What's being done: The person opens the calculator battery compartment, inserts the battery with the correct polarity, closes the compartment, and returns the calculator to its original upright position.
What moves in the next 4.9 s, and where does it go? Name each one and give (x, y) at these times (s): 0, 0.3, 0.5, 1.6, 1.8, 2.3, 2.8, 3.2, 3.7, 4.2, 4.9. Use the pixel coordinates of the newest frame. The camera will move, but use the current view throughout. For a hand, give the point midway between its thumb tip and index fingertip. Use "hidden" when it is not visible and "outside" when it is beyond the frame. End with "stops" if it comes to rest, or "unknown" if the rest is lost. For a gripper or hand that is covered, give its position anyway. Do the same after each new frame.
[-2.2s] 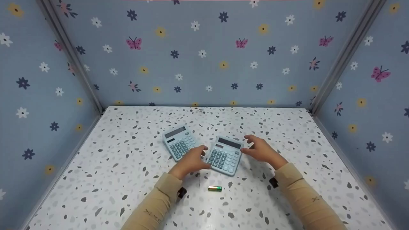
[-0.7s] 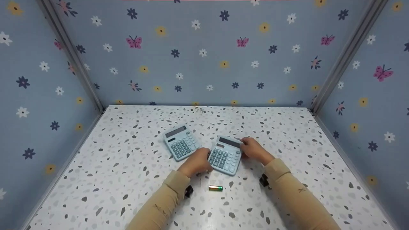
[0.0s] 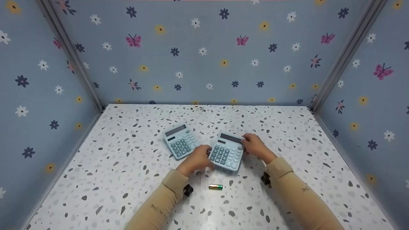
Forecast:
light blue calculator: (227, 152) (227, 149) (228, 149) (232, 149) (232, 149) (233, 148) (232, 147) (231, 147) (231, 143) (226, 139) (225, 138)
left hand: (208, 156) (208, 154) (209, 153) (217, 152) (219, 152) (221, 153) (219, 151) (217, 149) (216, 145) (212, 139) (210, 137)
right hand: (236, 138) (236, 136) (238, 135) (239, 136) (240, 136) (240, 137) (239, 137) (240, 130) (242, 122) (240, 122) (237, 127)

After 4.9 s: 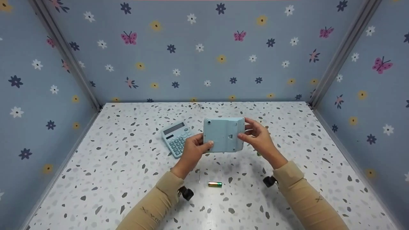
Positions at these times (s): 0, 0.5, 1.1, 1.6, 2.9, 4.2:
right hand: (236, 124) (235, 126) (234, 127) (231, 129) (228, 132) (226, 134)

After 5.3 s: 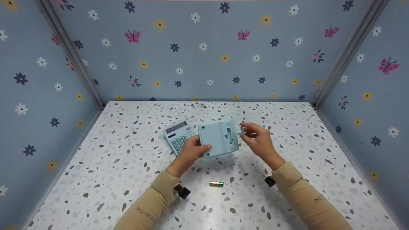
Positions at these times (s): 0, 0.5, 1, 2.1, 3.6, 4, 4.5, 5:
light blue calculator: (219, 139) (216, 138) (215, 137) (215, 138) (216, 139) (215, 138) (212, 137) (211, 137)
light blue battery cover: (242, 132) (244, 133) (241, 140) (240, 152) (240, 153) hidden hidden hidden
right hand: (236, 127) (237, 130) (235, 137) (235, 150) (234, 150) (230, 156) (225, 161) (218, 170)

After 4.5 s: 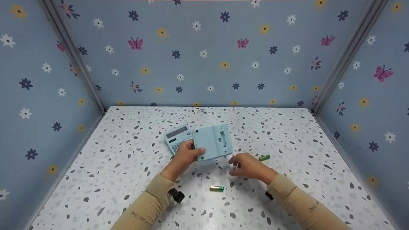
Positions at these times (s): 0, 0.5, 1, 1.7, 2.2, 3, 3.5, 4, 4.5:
green and gold battery: (217, 188) (217, 188) (217, 188) (214, 189) (213, 183) (218, 162) (222, 150) (225, 148) (228, 145)
right hand: (225, 166) (218, 174) (213, 180) (212, 188) (210, 182) (213, 162) (217, 149) (220, 146) (223, 141)

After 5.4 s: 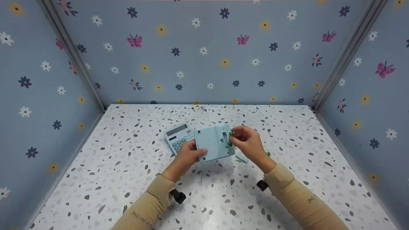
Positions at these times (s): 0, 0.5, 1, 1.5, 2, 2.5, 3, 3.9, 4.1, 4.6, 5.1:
green and gold battery: (231, 139) (228, 141) (228, 143) (229, 145) (229, 146) (230, 148) (230, 147) (225, 144) stops
right hand: (225, 133) (224, 134) (225, 135) (227, 133) (227, 133) (226, 135) (227, 135) (236, 137) (236, 138) (235, 143) (235, 149)

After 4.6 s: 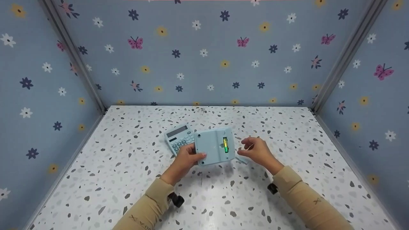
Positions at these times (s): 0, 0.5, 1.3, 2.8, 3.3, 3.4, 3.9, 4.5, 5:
light blue battery cover: (241, 160) (241, 160) (241, 160) (245, 145) (244, 141) (243, 141) (239, 140) (234, 142) (232, 143)
right hand: (235, 145) (235, 151) (235, 155) (238, 140) (237, 137) (236, 137) (234, 138) (229, 140) (226, 141)

